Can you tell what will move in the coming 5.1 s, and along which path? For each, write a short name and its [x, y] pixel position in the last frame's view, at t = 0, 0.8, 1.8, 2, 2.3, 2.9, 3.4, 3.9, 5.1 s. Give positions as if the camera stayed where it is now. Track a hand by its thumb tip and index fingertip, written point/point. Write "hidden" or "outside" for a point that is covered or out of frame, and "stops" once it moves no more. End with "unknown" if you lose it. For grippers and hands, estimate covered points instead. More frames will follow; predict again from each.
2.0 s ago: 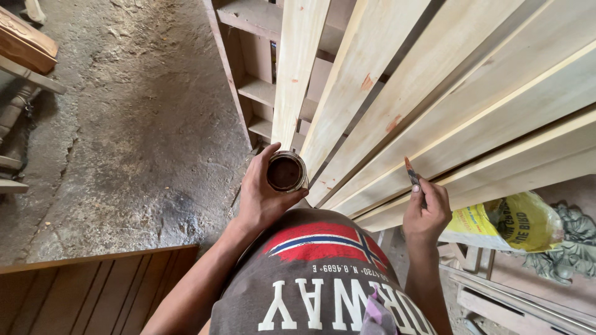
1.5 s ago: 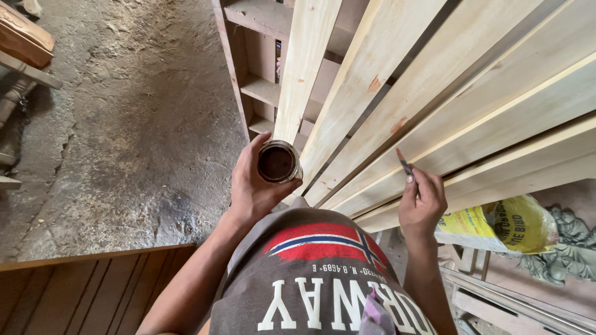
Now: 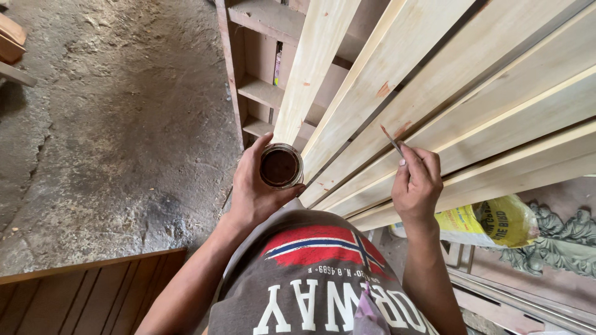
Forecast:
small open can of brown wood filler: [280, 167] [282, 166] [285, 168] [284, 168] [286, 168] [287, 167] [289, 166] [294, 165] [301, 171]
narrow metal putty knife: [393, 141] [394, 141] [409, 136] [411, 140] [410, 139] [410, 141] [412, 141] [486, 100] [436, 84]
left hand: [301, 187]/[268, 133] [301, 187]/[271, 132] [304, 189]/[273, 135] [303, 188]/[273, 135] [305, 189]/[277, 136] [306, 188]/[278, 135] [308, 187]/[281, 134] [313, 187]/[283, 130] [320, 190]/[289, 139]
right hand: [406, 160]/[402, 144] [406, 157]/[404, 144] [420, 154]/[420, 139] [421, 158]/[422, 142] [421, 157]/[421, 143] [420, 158]/[420, 145] [421, 159]/[422, 145] [488, 117]/[492, 98] [448, 108]/[448, 92]

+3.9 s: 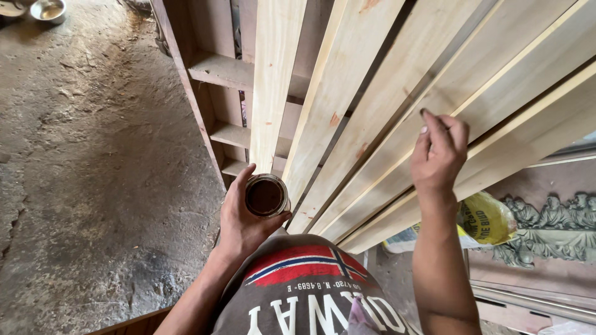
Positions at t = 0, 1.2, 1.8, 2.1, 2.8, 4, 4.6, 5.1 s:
small open can of brown wood filler: [265, 196] [274, 201] [279, 200] [288, 199] [268, 177] [254, 170] [258, 159] [240, 164]
narrow metal putty knife: [422, 113] [378, 105] [389, 167] [386, 166] [378, 149] [361, 105] outside outside
left hand: [287, 214]/[250, 165] [295, 216]/[257, 173] [302, 214]/[264, 172] [309, 215]/[273, 170] [287, 197]/[259, 147] [270, 193]/[248, 135] [275, 184]/[251, 124] [257, 184]/[232, 132]
right hand: [427, 127]/[425, 111] [393, 124]/[389, 111] [399, 180]/[398, 169] [396, 180]/[395, 169] [386, 163]/[388, 151] [373, 125]/[371, 109] outside outside

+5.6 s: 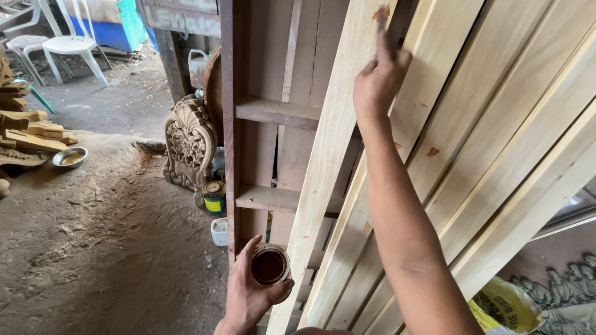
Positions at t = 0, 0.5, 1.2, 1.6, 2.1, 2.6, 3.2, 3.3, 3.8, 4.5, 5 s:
small open can of brown wood filler: [269, 265] [268, 268] [268, 271] [261, 272] [269, 268] [331, 280] [388, 314] [396, 320] outside outside outside
narrow metal putty knife: [382, 26] [385, 25] [354, 32] [345, 137] [426, 255] [458, 280] [494, 305] [492, 305] [494, 319] outside outside
left hand: [290, 283]/[258, 233] [288, 285]/[257, 235] [287, 287]/[256, 238] [281, 288]/[246, 244] [288, 284]/[257, 240] [348, 299]/[322, 250] outside/[374, 282] outside/[381, 289] outside/[376, 321] outside outside
right hand: [377, 60]/[381, 32] [376, 59]/[381, 33] [371, 62]/[372, 33] [362, 158]/[356, 142] [430, 268]/[430, 255] [466, 293]/[465, 281] [504, 320]/[503, 308] [503, 321]/[501, 309] [507, 334]/[504, 323] outside outside

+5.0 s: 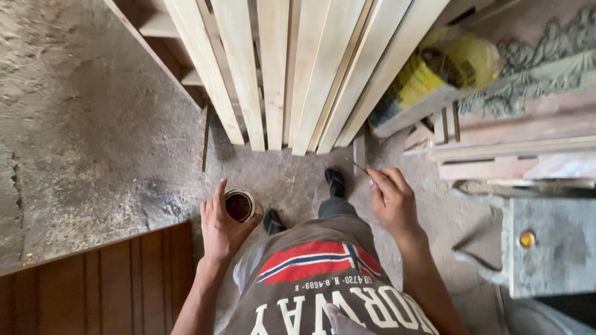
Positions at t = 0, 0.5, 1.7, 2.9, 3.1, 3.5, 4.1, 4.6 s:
small open can of brown wood filler: [239, 207] [373, 155] [420, 129] [375, 209] [358, 253] [356, 333] outside [386, 327]
narrow metal putty knife: [359, 167] [445, 125] [445, 94] [430, 127] [421, 148] [400, 215] [374, 288] [359, 302]
left hand: [258, 216]/[223, 180] [389, 171]/[349, 125] [438, 144]/[399, 83] [391, 209]/[346, 197] [373, 244]/[325, 245] [371, 318]/outside outside [387, 305]/outside
right hand: [376, 184]/[370, 168] [462, 142]/[455, 126] [460, 105]/[456, 90] [446, 131]/[438, 122] [437, 149]/[427, 141] [413, 211]/[403, 208] [383, 276]/[372, 286] [359, 286]/[353, 300]

